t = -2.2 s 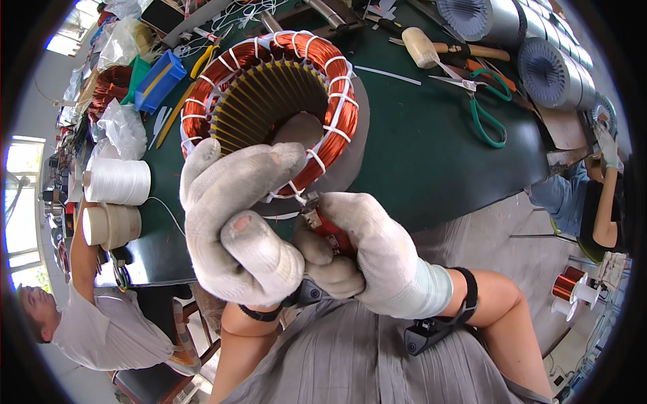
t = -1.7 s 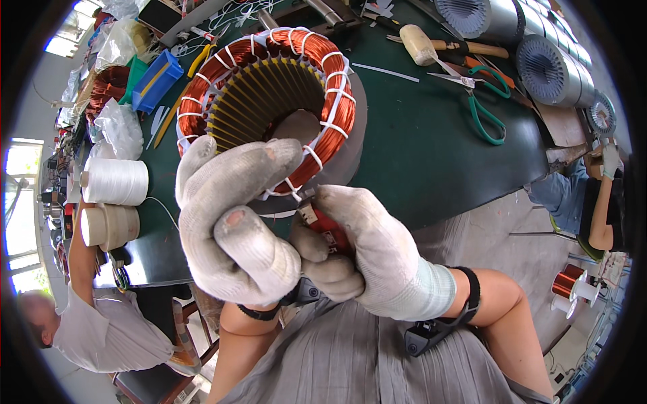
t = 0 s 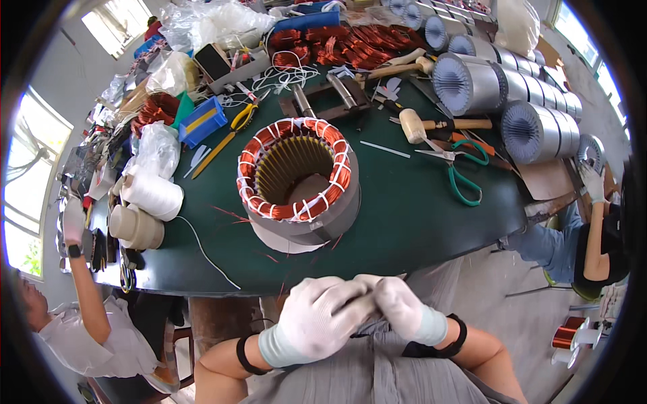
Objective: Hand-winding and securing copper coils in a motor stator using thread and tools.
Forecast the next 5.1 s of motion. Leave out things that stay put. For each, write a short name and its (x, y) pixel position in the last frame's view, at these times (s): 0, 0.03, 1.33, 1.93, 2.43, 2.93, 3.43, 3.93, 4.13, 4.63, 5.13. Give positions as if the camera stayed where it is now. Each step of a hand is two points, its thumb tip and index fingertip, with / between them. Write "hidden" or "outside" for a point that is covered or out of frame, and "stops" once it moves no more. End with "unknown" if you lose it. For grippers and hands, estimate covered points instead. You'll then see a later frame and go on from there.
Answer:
motor stator with copper windings: (299, 182) (299, 182) (299, 182) (299, 182) (299, 182) (299, 182) (299, 182) (309, 190) (312, 204) (264, 177) (254, 173)
left hand: (358, 314)/(368, 300) (353, 320)/(363, 308) (262, 264)/(258, 255) (251, 264)/(250, 257) (255, 264)/(254, 256) (259, 285)/(257, 274) (277, 302)/(266, 290) (321, 233)/(314, 194) (368, 221)/(335, 209) (261, 184)/(253, 195) (225, 171)/(228, 200)
right hand: (375, 286)/(349, 303) (374, 287)/(346, 299) (407, 241)/(411, 237) (402, 233)/(409, 232) (408, 221)/(411, 219) (401, 248)/(402, 241) (415, 230)/(413, 228) (385, 216)/(378, 221) (373, 202)/(363, 208) (351, 194)/(343, 199) (348, 210)/(363, 209)

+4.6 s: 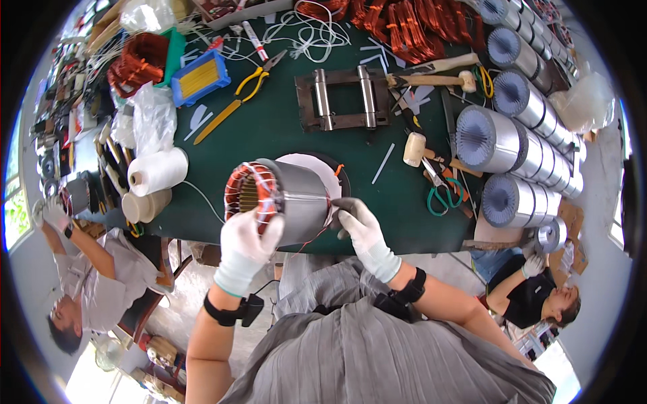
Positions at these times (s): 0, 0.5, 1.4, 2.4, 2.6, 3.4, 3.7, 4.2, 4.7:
motor stator with copper windings: (278, 200) (270, 197) (289, 239) (301, 205) (294, 209) (295, 208) (296, 209) stops
long wooden-handled mallet: (442, 81) (442, 81) (442, 81) (442, 81) (442, 81) (442, 81) (445, 82) (464, 102) (341, 237)
left hand: (279, 219)/(271, 222) (243, 193)/(245, 209) (262, 229)/(277, 238) (244, 224)/(254, 219) (259, 243)/(264, 232) (314, 242)/(308, 231) (320, 236)/(315, 227) (317, 246)/(275, 231) (328, 240)/(255, 225)
right hand: (342, 212)/(334, 204) (335, 199)/(347, 194) (344, 218)/(324, 220) (291, 246)/(298, 234) (352, 267)/(345, 259) (450, 196)/(455, 183) (424, 92)/(415, 98) (461, 138)/(454, 144) (385, 284)/(401, 272)

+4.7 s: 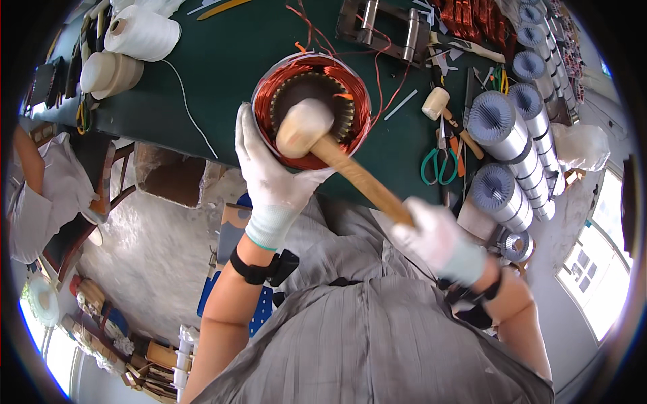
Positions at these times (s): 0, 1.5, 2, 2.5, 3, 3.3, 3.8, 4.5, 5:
motor stator with copper windings: (311, 109) (311, 106) (316, 99) (317, 102) (335, 99) (330, 103) stops
long wooden-handled mallet: (344, 164) (528, 38) (403, 79) (398, 71) (533, 36) (399, 109) (443, 73) (484, 91) (484, 91)
left hand: (332, 161)/(250, 105) (336, 164)/(255, 98) (344, 151)/(262, 82) (341, 173)/(265, 86) (356, 154)/(287, 79) (333, 157)/(292, 77) (336, 252)/(343, 215) (340, 45)/(347, 63) (245, 235)/(243, 225)
right hand: (394, 231)/(408, 223) (525, 118)/(509, 124) (479, 171)/(478, 165) (505, 124)/(504, 116) (513, 122)/(508, 106) (490, 149)/(493, 132) (445, 168)/(461, 140) (399, 234)/(394, 225) (367, 238)/(369, 232)

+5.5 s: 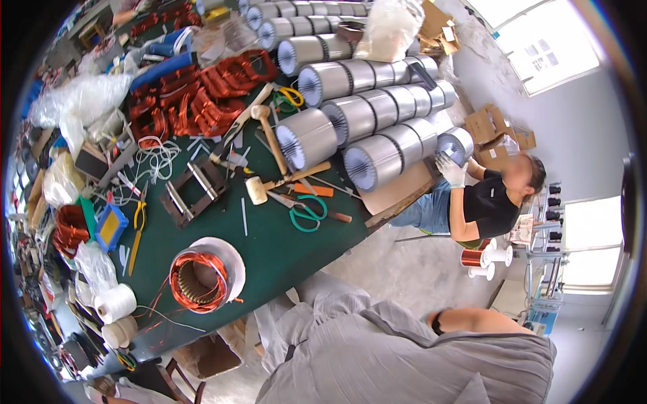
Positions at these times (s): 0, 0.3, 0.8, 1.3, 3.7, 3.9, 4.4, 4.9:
left hand: (274, 358)/(270, 352) (271, 370)/(268, 365) (258, 359)/(260, 359) (275, 313)/(274, 312) (197, 360)/(195, 355) (250, 328)/(244, 324) (256, 379)/(255, 379) (269, 370)/(266, 373)
right hand: (410, 328)/(416, 326) (396, 325)/(396, 321) (358, 344)/(355, 344) (274, 272)/(274, 269) (293, 291)/(285, 290) (304, 302)/(299, 301) (343, 282)/(340, 281) (350, 268)/(349, 269)

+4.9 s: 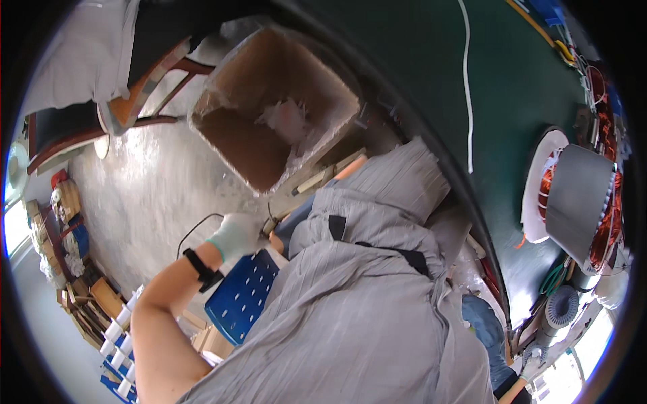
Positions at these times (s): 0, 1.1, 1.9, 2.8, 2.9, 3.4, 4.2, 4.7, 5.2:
motor stator with copper windings: (580, 207) (580, 207) (555, 159) (595, 219) stops
thin pointed metal tool: (550, 286) (550, 286) (550, 286) (550, 286) (550, 286) (547, 286) (541, 285) (529, 274) (609, 180)
left hand: (270, 240)/(256, 230) (529, 150)/(538, 149) (504, 70)/(513, 80) (481, 156)/(498, 145) (483, 156)/(500, 146) (494, 163)/(510, 157) (497, 167)/(512, 163) (495, 166)/(508, 163) (492, 165)/(506, 162)
right hand: (436, 299)/(432, 296) (466, 289)/(463, 273) (564, 172)/(550, 146) (566, 236)/(570, 230) (564, 268)/(566, 264) (552, 272)/(551, 275) (534, 303)/(533, 300) (529, 276)/(531, 273) (602, 190)/(600, 190)

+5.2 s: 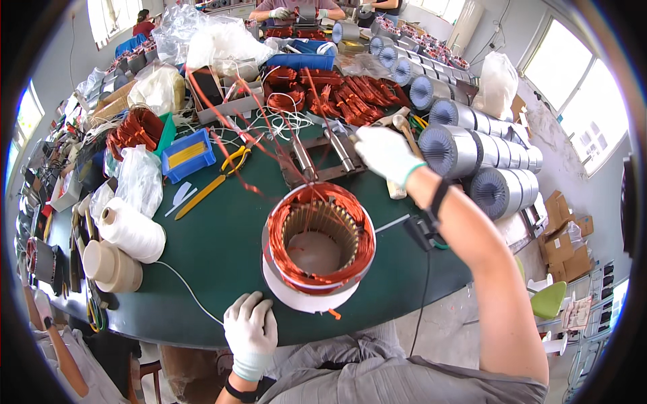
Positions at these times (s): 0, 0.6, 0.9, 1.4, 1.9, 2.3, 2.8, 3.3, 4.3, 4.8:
thin pointed metal tool: (349, 134) (339, 121) (335, 116) (329, 108) (326, 103) (343, 97) (314, 101) (340, 143) (422, 307) (414, 295)
white insulation paper strip: hidden hidden hidden (330, 127) (326, 126) (322, 121) (319, 124) (410, 282) (397, 333) (382, 320)
left hand: (265, 313)/(265, 304) (294, 320)/(292, 307) (300, 330)/(300, 316) (284, 326)/(287, 315) (275, 327)/(279, 316) (271, 324)/(275, 314) (271, 326)/(275, 316) (296, 338)/(310, 327) (379, 336)/(391, 319) (376, 322)/(376, 310)
right hand: (357, 146)/(361, 146) (402, 131)/(408, 126) unknown

